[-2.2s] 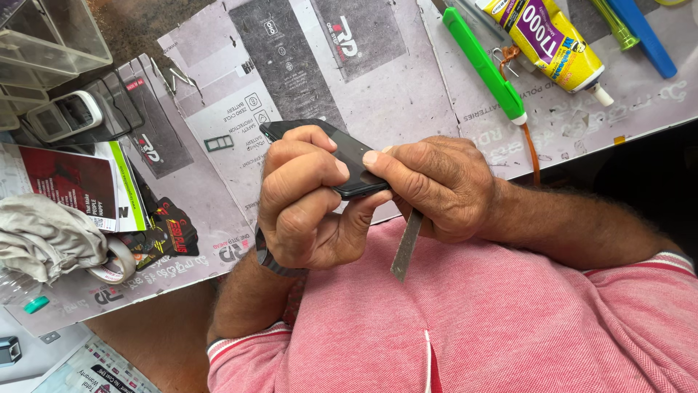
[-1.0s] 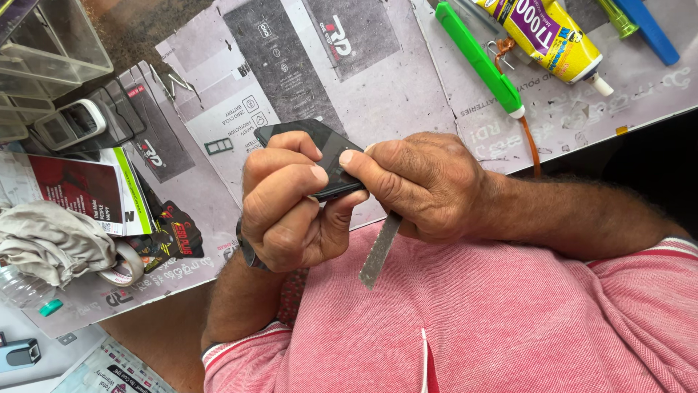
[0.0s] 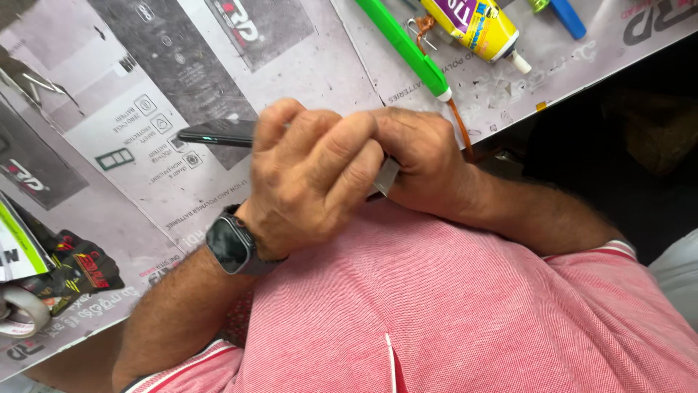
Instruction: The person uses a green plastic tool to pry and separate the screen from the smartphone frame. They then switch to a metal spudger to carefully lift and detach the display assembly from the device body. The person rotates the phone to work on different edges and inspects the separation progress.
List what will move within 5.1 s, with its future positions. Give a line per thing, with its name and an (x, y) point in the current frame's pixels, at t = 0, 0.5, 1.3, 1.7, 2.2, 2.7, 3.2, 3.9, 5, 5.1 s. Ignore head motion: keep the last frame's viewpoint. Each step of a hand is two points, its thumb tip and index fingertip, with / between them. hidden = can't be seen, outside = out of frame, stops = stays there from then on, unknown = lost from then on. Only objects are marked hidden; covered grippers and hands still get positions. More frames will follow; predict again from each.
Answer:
teal smartphone: (249, 134) (243, 141) (238, 151) (273, 151) (251, 148) (245, 150) (242, 150) (242, 146) (241, 141) (241, 140)
flat metal pry blade: (386, 175) (384, 170) (380, 163) (379, 165) (381, 160) (363, 135) (357, 123) (357, 133) (358, 177) (362, 175)
left hand: (374, 160)/(372, 141) (362, 157)/(361, 140) (341, 169)/(340, 152) (310, 154)/(305, 146) (289, 152)/(278, 142) (284, 144)/(275, 142) (284, 147)/(274, 143) (290, 147)/(281, 143) (291, 138)/(288, 131) (293, 137)/(288, 133)
right hand: (355, 159)/(354, 133) (395, 141)/(379, 115) (374, 157)/(358, 136) (360, 142)/(346, 128) (357, 155)/(341, 139) (329, 154)/(331, 130) (329, 144)/(335, 121) (323, 153)/(315, 138) (324, 154)/(304, 146) (325, 153)/(306, 145)

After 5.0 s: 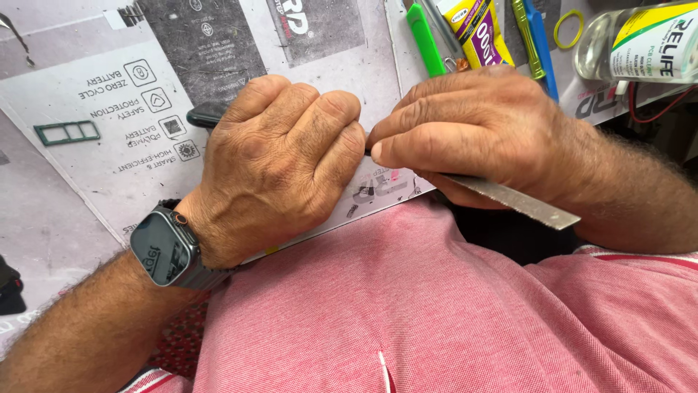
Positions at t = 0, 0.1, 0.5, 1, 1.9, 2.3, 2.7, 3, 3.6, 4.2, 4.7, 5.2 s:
teal smartphone: (281, 131) (281, 130) (284, 130) (292, 132) (289, 131) (292, 130) (298, 132) (297, 128) (322, 133) (284, 166) stops
flat metal pry blade: (485, 188) (488, 186) (487, 196) (502, 146) (498, 193) (511, 172) (530, 141) (516, 188) (467, 73) stops
left hand: (350, 138)/(353, 130) (352, 137)/(354, 131) (356, 135)/(356, 132) (356, 135)/(351, 135) (356, 136)/(360, 123) (354, 142)/(359, 127) (353, 137)/(356, 127) (350, 147)/(347, 144) (353, 171)/(343, 181) (277, 170)/(241, 174) (260, 179)/(231, 176) (254, 183)/(233, 184)
right hand: (392, 162)/(386, 149) (393, 161)/(386, 149) (407, 186)/(389, 146) (398, 152)/(401, 141) (413, 177)/(401, 148) (408, 156)/(407, 150) (424, 148)/(424, 144) (418, 176)/(418, 170) (412, 198)/(429, 57) (356, 251)/(283, 139) (358, 246)/(279, 141) (371, 225)/(278, 138)

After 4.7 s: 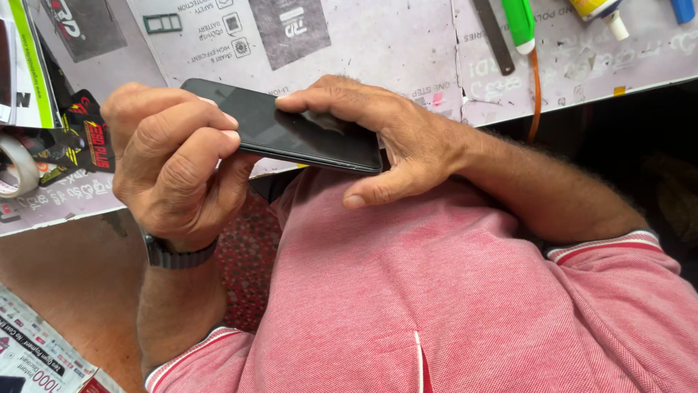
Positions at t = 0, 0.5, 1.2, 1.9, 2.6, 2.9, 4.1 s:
teal smartphone: (284, 129) (287, 130) (270, 126) (274, 124) (296, 112) (286, 116) (270, 109)
left hand: (269, 140)/(233, 136) (271, 143)/(242, 143) (263, 145)/(232, 147) (268, 151)/(242, 151) (211, 133)/(174, 62) (247, 197)/(157, 95) (236, 151)/(151, 43)
right hand: (353, 212)/(294, 106) (370, 194)/(292, 103) (364, 198)/(296, 103) (337, 184)/(291, 104) (400, 74)/(291, 123) (380, 55)/(289, 123) (333, 115)/(307, 89)

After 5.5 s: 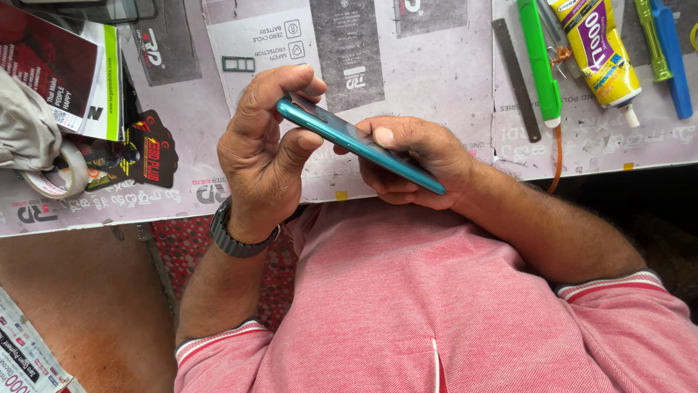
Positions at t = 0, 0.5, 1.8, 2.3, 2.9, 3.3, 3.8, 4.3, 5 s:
teal smartphone: (358, 143) (361, 132) (379, 64) (378, 79) (375, 76) (373, 78) (373, 56) (374, 66) (375, 76)
left hand: (318, 145)/(301, 85) (314, 114)/(306, 63) (340, 83)/outside (344, 81)/(337, 4) (336, 59)/(334, 21) (318, 42)/(330, 22) (315, 38)/outside (323, 53)/(326, 22) (337, 49)/(325, 6)
right hand: (385, 129)/(347, 154) (380, 123)/(344, 151) (397, 155)/(398, 6) (401, 156)/(380, 45) (395, 138)/(367, 66) (400, 149)/(373, 58) (387, 128)/(414, 13) (417, 106)/(365, 56) (402, 140)/(363, 56)

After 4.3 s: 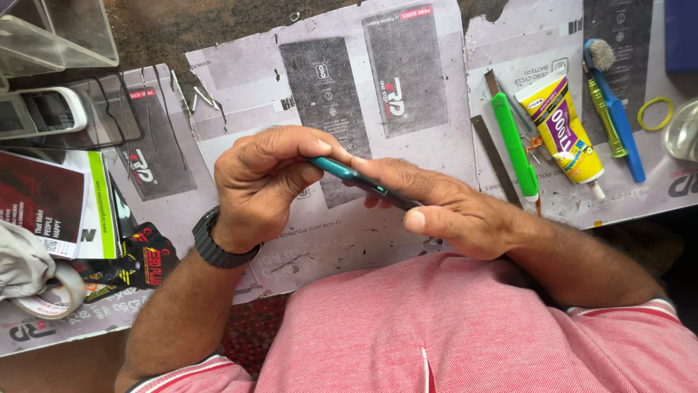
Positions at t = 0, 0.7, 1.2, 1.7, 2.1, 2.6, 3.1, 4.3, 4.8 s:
teal smartphone: (369, 183) (371, 193) (374, 209) (371, 217) (371, 219) (375, 204) (374, 191) (377, 192) (374, 198)
left hand: (321, 171)/(324, 151) (334, 171)/(325, 144) (347, 223)/(320, 209) (343, 242)/(318, 220) (346, 240)/(323, 218) (343, 206)/(329, 204) (342, 216)/(333, 204) (345, 181)/(332, 185) (363, 203)/(331, 193)
right hand: (411, 223)/(357, 167) (399, 246)/(356, 170) (407, 257)/(356, 191) (403, 265)/(360, 203) (405, 266)/(360, 208) (399, 250)/(355, 181) (397, 242)/(358, 167) (391, 241)/(359, 160) (394, 246)/(355, 169)

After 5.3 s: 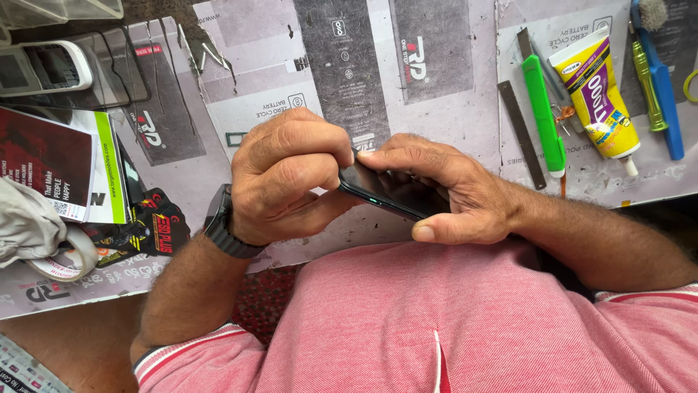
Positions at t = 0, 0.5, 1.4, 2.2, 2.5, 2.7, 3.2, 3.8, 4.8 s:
teal smartphone: (390, 190) (387, 203) (382, 208) (379, 196) (377, 189) (381, 190) (386, 180) (382, 173) (390, 182)
left hand: (381, 199)/(334, 178) (376, 203)/(331, 186) (373, 231)/(315, 177) (375, 201)/(320, 188) (375, 201)/(320, 181) (375, 198)/(320, 178) (377, 183)/(349, 187) (384, 179)/(329, 155) (384, 193)/(330, 168)
right hand: (421, 240)/(368, 161) (420, 251)/(366, 175) (428, 261)/(368, 180) (412, 245)/(362, 165) (412, 235)/(366, 160) (411, 233)/(366, 158) (407, 217)/(365, 148) (414, 216)/(367, 139) (420, 229)/(372, 154)

